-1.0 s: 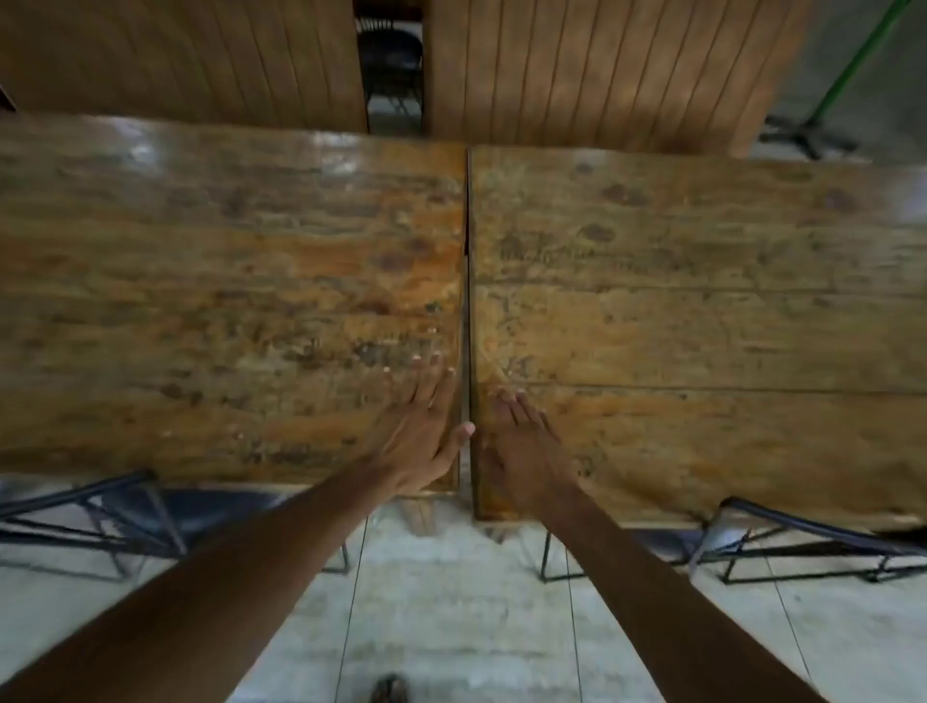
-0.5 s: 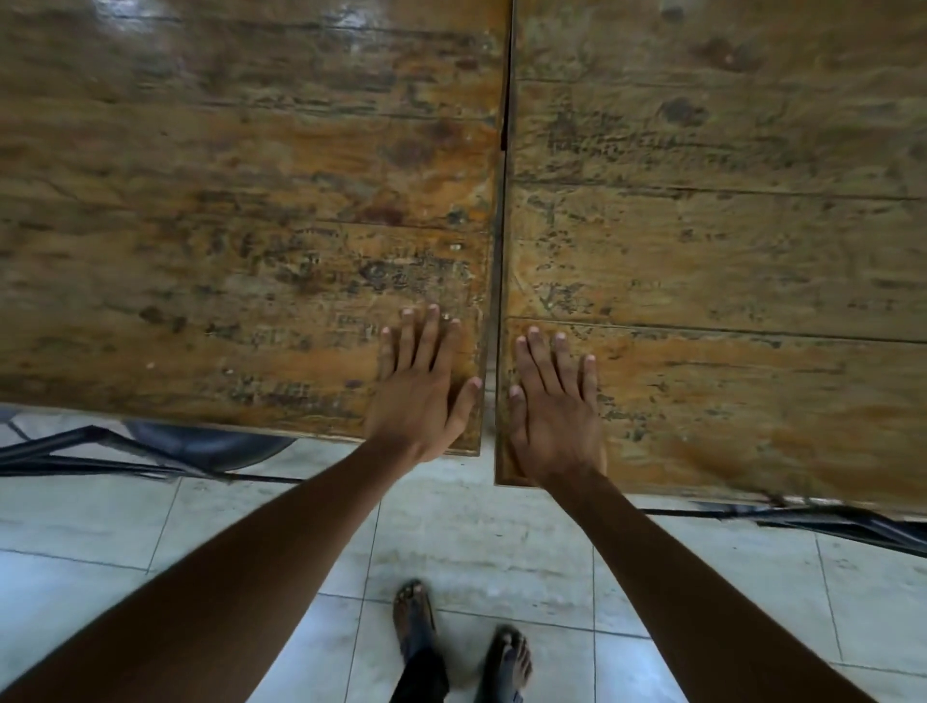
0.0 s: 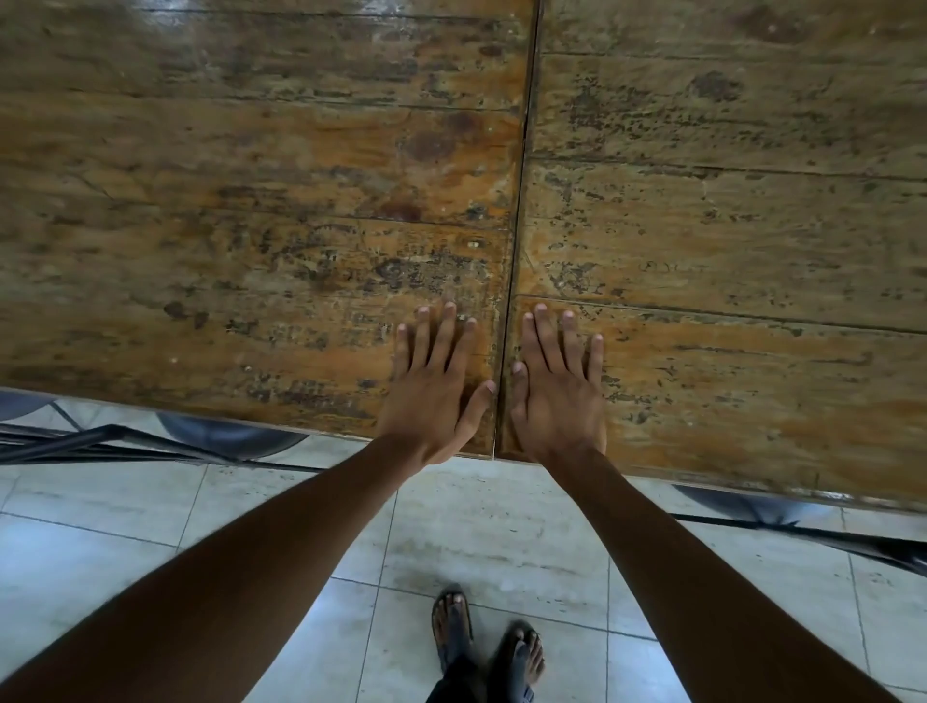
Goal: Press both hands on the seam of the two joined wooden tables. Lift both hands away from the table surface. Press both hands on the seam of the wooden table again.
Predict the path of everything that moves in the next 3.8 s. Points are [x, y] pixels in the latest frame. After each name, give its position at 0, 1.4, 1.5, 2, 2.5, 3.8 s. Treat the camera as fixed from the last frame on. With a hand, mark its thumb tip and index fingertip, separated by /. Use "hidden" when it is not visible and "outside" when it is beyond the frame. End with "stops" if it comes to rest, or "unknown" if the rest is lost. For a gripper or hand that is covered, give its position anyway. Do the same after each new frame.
right hand: [524, 363]/[536, 317] outside outside outside outside outside

